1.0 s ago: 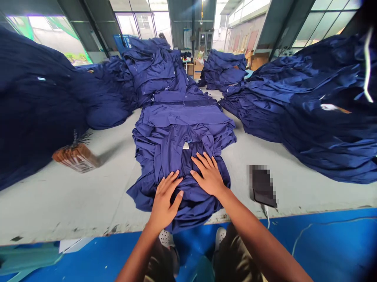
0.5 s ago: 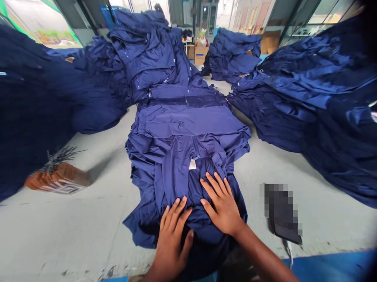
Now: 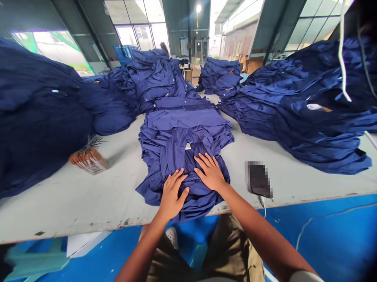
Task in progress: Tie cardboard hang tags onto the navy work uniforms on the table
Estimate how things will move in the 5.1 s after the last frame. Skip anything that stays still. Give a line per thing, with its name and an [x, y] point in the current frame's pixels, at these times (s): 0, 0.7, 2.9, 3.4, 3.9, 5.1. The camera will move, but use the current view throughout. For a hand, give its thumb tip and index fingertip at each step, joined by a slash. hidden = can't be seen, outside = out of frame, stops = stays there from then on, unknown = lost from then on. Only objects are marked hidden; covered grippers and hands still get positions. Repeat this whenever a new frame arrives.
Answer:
cardboard hang tag: hidden hidden hidden [107, 161] [111, 144] [189, 166]
right hand: [196, 168]/[195, 157] [195, 171]/[193, 158] [95, 173]/[99, 164] [99, 169]/[106, 159] [110, 144]/[117, 138] [192, 155]/[186, 154]

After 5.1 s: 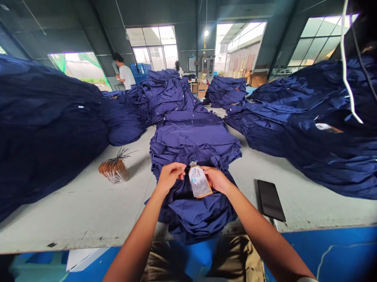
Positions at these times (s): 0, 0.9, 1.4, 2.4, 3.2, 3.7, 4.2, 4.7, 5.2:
cardboard hang tag: [200, 182] [210, 181] [210, 182] [204, 185] [202, 186] [201, 186] [201, 187] [199, 185] [197, 185]
left hand: [185, 168]/[186, 168] [186, 167]/[196, 160] [188, 166]/[195, 162] [187, 161]/[193, 163] [192, 160]/[191, 163] [193, 161]/[194, 160] [194, 161]/[195, 163] [194, 163]/[196, 162] [195, 160]/[195, 163]
right hand: [203, 171]/[197, 169] [201, 161]/[203, 166] [202, 163]/[203, 168] [200, 168]/[200, 174] [196, 166]/[197, 172] [194, 165]/[193, 170] [194, 165]/[192, 168] [199, 160]/[197, 165] [196, 176]/[193, 175]

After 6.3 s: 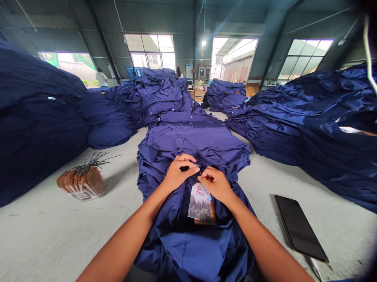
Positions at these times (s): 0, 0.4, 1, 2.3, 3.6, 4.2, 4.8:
cardboard hang tag: [201, 204] [202, 204] [200, 204] [188, 178] [192, 183] stops
navy work uniform: [194, 221] [194, 220] [193, 217] [189, 187] [190, 185] [190, 191] [191, 194]
left hand: [199, 169]/[198, 170] [198, 169]/[198, 170] [196, 170]/[196, 173] [181, 154]/[184, 152] [189, 158]/[191, 161] [187, 158]/[188, 160] [192, 165]/[190, 162]
right hand: [200, 177]/[205, 183] [201, 179]/[205, 185] [197, 168]/[195, 170] [192, 156]/[190, 160] [190, 158]/[189, 160] [195, 155]/[192, 160] [196, 156]/[194, 160]

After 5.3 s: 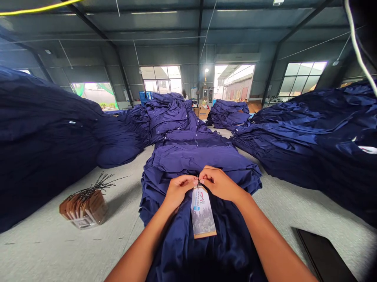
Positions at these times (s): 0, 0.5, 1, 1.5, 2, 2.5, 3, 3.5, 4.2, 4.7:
cardboard hang tag: [203, 211] [203, 212] [204, 213] [205, 217] [205, 214] [205, 216] [205, 216] [206, 220] stops
navy work uniform: [200, 226] [201, 227] [202, 227] [202, 231] [202, 230] [202, 232] [202, 233] [202, 235] stops
left hand: [200, 182]/[198, 181] [198, 181]/[198, 181] [198, 186]/[198, 186] [201, 189]/[200, 187] [200, 187]/[196, 183] [202, 188]/[194, 184] [201, 189]/[188, 185] stops
right hand: [202, 180]/[201, 184] [204, 182]/[201, 186] [204, 180]/[202, 186] [201, 182]/[202, 187] [202, 182]/[200, 184] [201, 183]/[200, 185] [201, 183]/[200, 185] [198, 186]/[199, 187] stops

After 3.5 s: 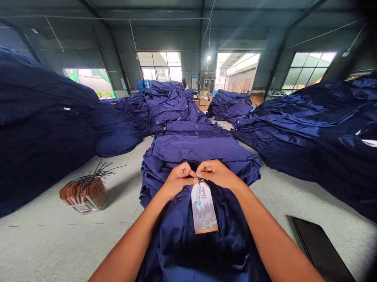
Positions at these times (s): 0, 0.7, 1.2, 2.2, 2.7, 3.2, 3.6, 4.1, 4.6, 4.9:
left hand: [201, 181]/[186, 175] [200, 179]/[186, 174] [199, 179]/[186, 174] [198, 177]/[185, 174] [198, 176]/[188, 175] [199, 179]/[195, 176] [197, 177]/[196, 177] [198, 178]/[197, 178] stops

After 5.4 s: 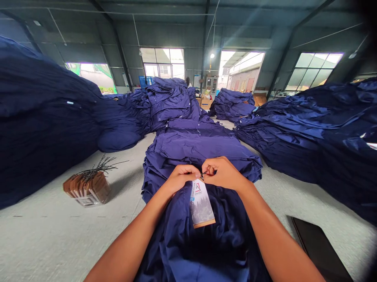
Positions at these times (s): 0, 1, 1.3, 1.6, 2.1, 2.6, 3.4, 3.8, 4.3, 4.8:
cardboard hang tag: [201, 203] [200, 203] [201, 203] [203, 205] [203, 206] [201, 204] [201, 203] [201, 202] [204, 223] [204, 223]
navy work uniform: [201, 219] [200, 219] [201, 219] [202, 220] [202, 222] [201, 221] [202, 222] [200, 221] [205, 245] [210, 258]
left hand: [202, 176]/[200, 178] [201, 176]/[198, 180] [202, 176]/[201, 179] [204, 176]/[199, 183] [203, 177]/[195, 184] [203, 175]/[198, 182] [202, 177]/[199, 180] [202, 174]/[199, 175] [164, 217]/[192, 214] [150, 257]/[170, 255]
right hand: [205, 177]/[205, 177] [207, 173]/[207, 176] [203, 177]/[199, 175] [205, 175]/[209, 182] [201, 177]/[214, 180] [204, 176]/[211, 181] [208, 176]/[207, 181] [206, 171]/[207, 177] [242, 206]/[228, 205] [270, 263]/[254, 238]

